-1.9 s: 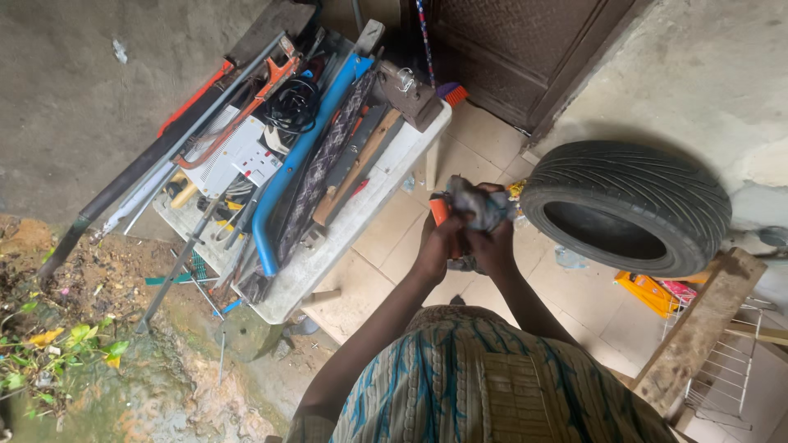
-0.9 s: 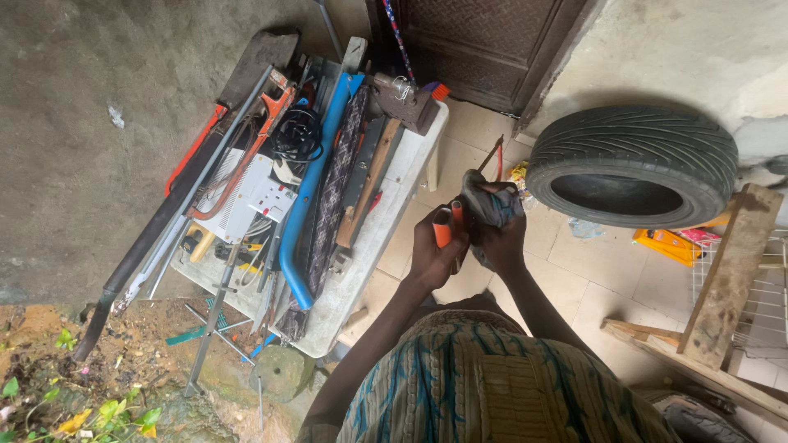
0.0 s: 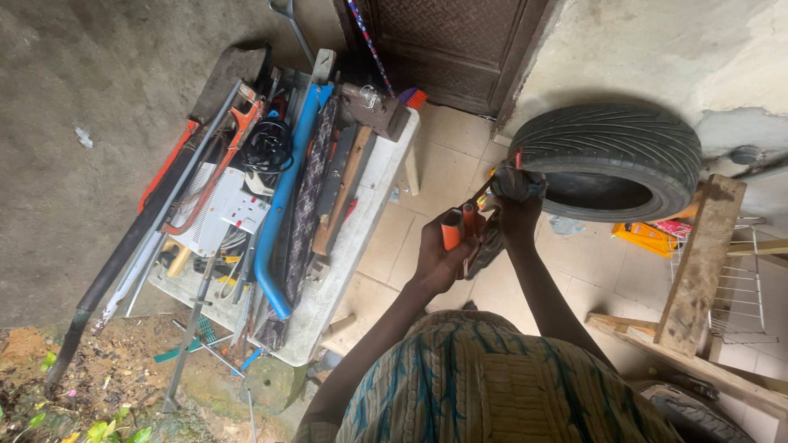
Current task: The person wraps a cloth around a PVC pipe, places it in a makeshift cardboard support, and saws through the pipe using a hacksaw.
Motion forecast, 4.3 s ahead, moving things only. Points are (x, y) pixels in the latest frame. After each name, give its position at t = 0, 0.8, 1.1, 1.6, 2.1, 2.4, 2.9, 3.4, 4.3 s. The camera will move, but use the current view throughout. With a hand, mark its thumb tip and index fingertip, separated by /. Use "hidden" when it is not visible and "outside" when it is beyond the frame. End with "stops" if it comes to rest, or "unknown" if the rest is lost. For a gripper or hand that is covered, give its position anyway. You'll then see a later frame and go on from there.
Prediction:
orange hacksaw: (469, 215) (499, 209) (503, 202) (489, 197) (493, 192) (487, 194) (482, 186) (518, 183) (555, 185)
grey and blue striped cloth: (511, 194) (532, 216) (530, 203) (515, 189) (536, 180) (538, 184) (558, 196) (534, 216) (557, 231)
left hand: (470, 241)/(479, 223) (491, 180)/(508, 226) (516, 188)/(513, 210) (490, 176)/(501, 204) (472, 197)/(481, 214) (477, 193)/(495, 201) (471, 189)/(477, 183) (501, 190)/(521, 168) (521, 178)/(551, 188)
right hand: (492, 198)/(505, 179) (513, 225)/(533, 194) (527, 193)/(528, 180) (485, 208)/(502, 176) (495, 182)/(521, 162) (505, 191)/(531, 169) (538, 209)/(546, 189) (509, 226)/(530, 193) (526, 236)/(551, 217)

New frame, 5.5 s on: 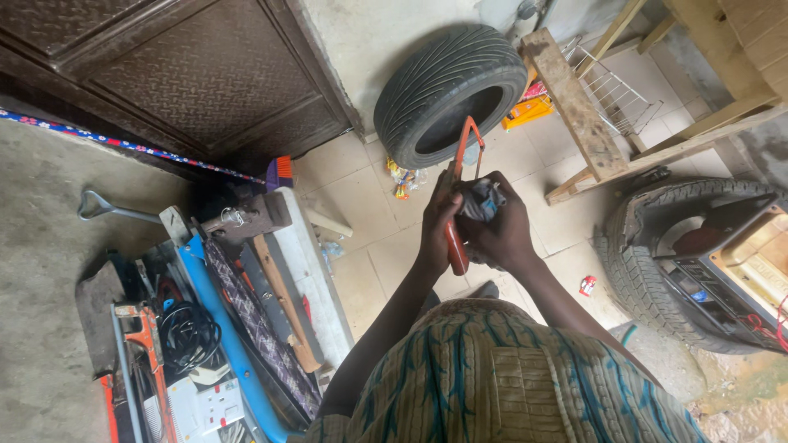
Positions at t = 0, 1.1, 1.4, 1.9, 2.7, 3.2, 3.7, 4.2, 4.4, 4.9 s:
orange hacksaw: (459, 178) (546, 135) (530, 135) (506, 101) (562, 116) (593, 132) (597, 105) (579, 87) (570, 81) (589, 78)
grey and blue striped cloth: (481, 201) (576, 172) (557, 123) (523, 121) (568, 146) (597, 184) (592, 179) (598, 107) (568, 113) (607, 105)
left hand: (455, 196)/(462, 165) (544, 146)/(550, 132) (521, 124)/(537, 114) (498, 111)/(510, 101) (537, 154)/(548, 116) (567, 170)/(577, 134) (573, 144)/(584, 102) (558, 129)/(573, 86) (543, 111)/(565, 79) (562, 129)/(583, 78)
right hand: (456, 219)/(463, 193) (549, 182)/(559, 147) (527, 132)/(547, 105) (497, 128)/(513, 114) (552, 141)/(567, 123) (585, 174)/(584, 172) (587, 171)/(587, 161) (592, 97)/(598, 93) (549, 113)/(562, 99) (601, 89)/(607, 89)

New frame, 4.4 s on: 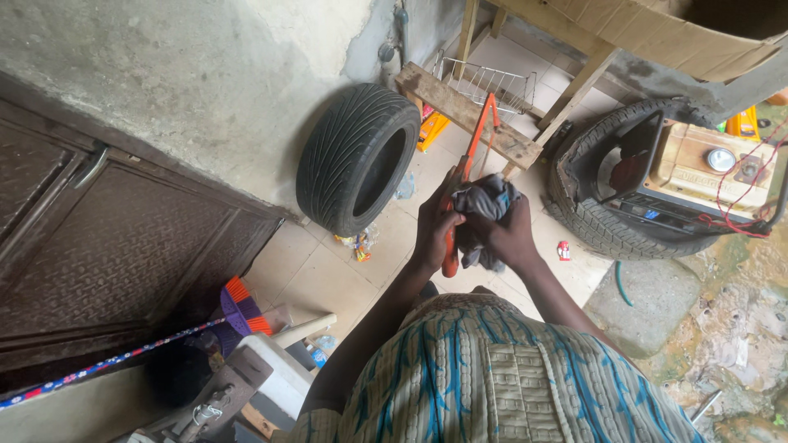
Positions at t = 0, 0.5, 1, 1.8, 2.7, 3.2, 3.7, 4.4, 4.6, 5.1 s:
orange hacksaw: (468, 175) (483, 165) (516, 142) (550, 131) (501, 117) (513, 105) (561, 116) (598, 76) (587, 75) (544, 69)
grey and blue striped cloth: (483, 207) (511, 180) (552, 168) (576, 153) (520, 126) (526, 130) (612, 98) (605, 101) (596, 99) (564, 71)
left hand: (460, 213)/(462, 171) (485, 220)/(478, 165) (535, 200)/(513, 142) (556, 217)/(558, 142) (495, 151)/(495, 130) (489, 152)/(496, 119) (527, 161)/(546, 136) (563, 143)/(573, 105) (564, 139)/(562, 111) (526, 108)/(526, 92)
right hand: (466, 214)/(471, 196) (499, 171)/(504, 165) (527, 166)/(538, 155) (552, 148)/(559, 142) (506, 126)/(523, 110) (514, 125)/(524, 115) (599, 86)/(617, 85) (584, 93)/(588, 90) (569, 98)/(574, 98) (556, 61)/(575, 49)

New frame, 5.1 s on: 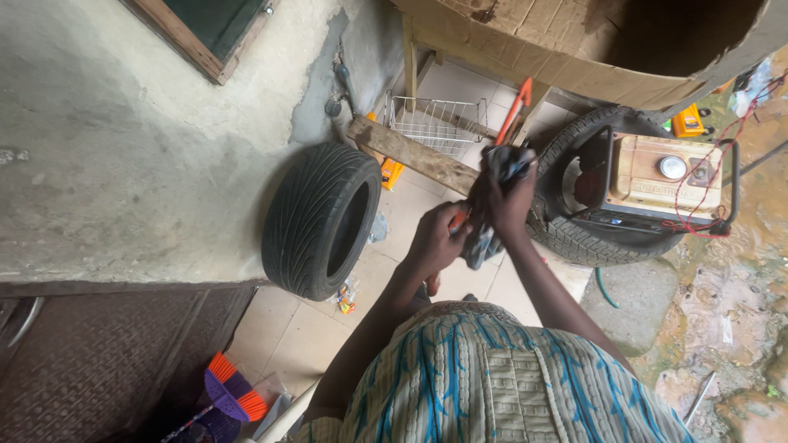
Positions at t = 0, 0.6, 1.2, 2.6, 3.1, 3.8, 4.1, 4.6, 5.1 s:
orange hacksaw: (480, 185) (476, 160) (556, 136) (563, 33) (528, 18) (530, 19) (550, 5) (583, 25) (563, 33)
grey and blue striped cloth: (501, 178) (480, 207) (592, 126) (553, 85) (524, 44) (547, 51) (558, 59) (598, 49) (592, 25)
left hand: (469, 224)/(467, 208) (453, 207)/(462, 195) (530, 177)/(534, 159) (529, 83)/(541, 58) (500, 47)/(504, 40) (511, 50)/(513, 55) (526, 43)/(526, 39) (553, 60)/(553, 51) (542, 60)/(551, 40)
right hand: (491, 170)/(508, 157) (471, 210)/(482, 187) (567, 120)/(594, 112) (543, 97)/(567, 65) (511, 49)/(525, 25) (579, 32)/(558, 27) (581, 48)/(568, 39) (609, 19)/(628, 17) (580, 12)/(609, 2)

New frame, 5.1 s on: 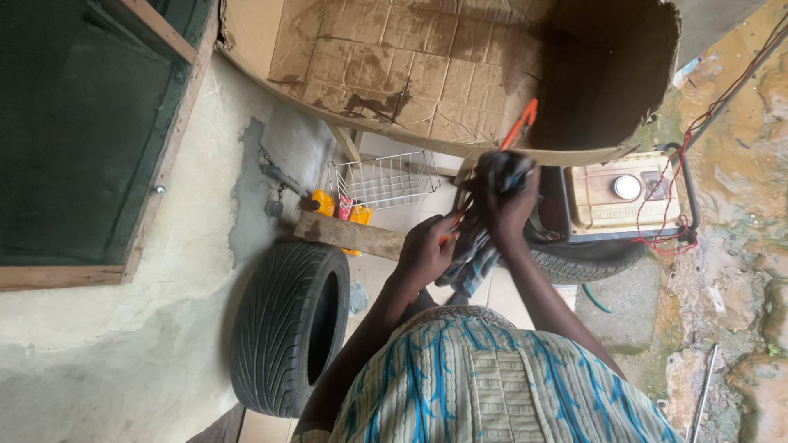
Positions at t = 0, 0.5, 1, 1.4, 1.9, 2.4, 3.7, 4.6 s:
orange hacksaw: (470, 203) (452, 186) (445, 181) (500, 168) (543, 151) (507, 136) (380, 83) (427, 75)
grey and blue striped cloth: (499, 185) (502, 139) (461, 170) (540, 125) (546, 174) (522, 152) (516, 123) (576, 78)
left hand: (456, 235)/(459, 211) (442, 217)/(446, 184) (440, 192)/(444, 189) (495, 184)/(491, 187) (520, 185)/(521, 182) (490, 158)/(492, 170) (371, 112)/(384, 107) (431, 88)/(436, 93)
right hand: (482, 174)/(509, 158) (478, 138)/(501, 129) (445, 177)/(468, 148) (529, 132)/(558, 109) (536, 183)/(548, 158) (505, 162)/(511, 146) (495, 109)/(499, 113) (521, 76)/(526, 77)

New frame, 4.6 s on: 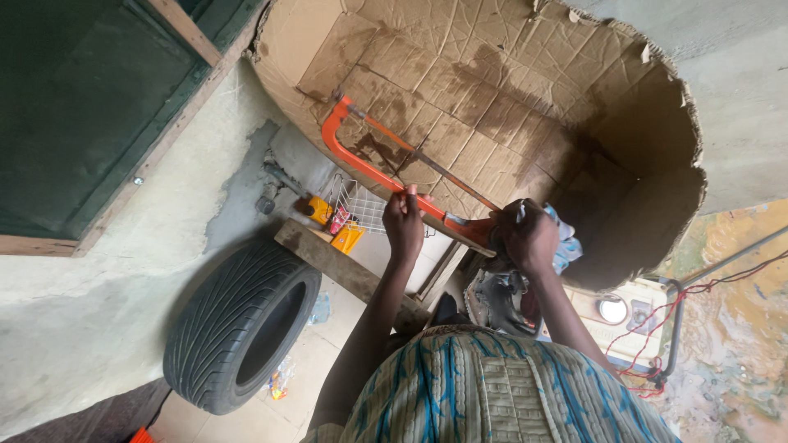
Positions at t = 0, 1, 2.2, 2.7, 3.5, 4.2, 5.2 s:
orange hacksaw: (412, 176) (375, 174) (456, 79) (466, 63) (477, 54) (485, 51) (493, 66)
grey and blue striped cloth: (552, 239) (510, 234) (579, 118) (576, 101) (577, 87) (583, 75) (620, 46)
left hand: (413, 189)/(419, 192) (416, 184)/(369, 174) (476, 77)/(474, 76) (482, 62)/(480, 57) (482, 50)/(486, 47) (483, 57)/(494, 32) (525, 86)/(509, 56)
right hand: (500, 214)/(506, 215) (449, 199)/(466, 212) (522, 92)/(535, 100) (526, 74)/(534, 80) (528, 62)/(538, 65) (544, 47)/(550, 48) (626, 21)/(634, 25)

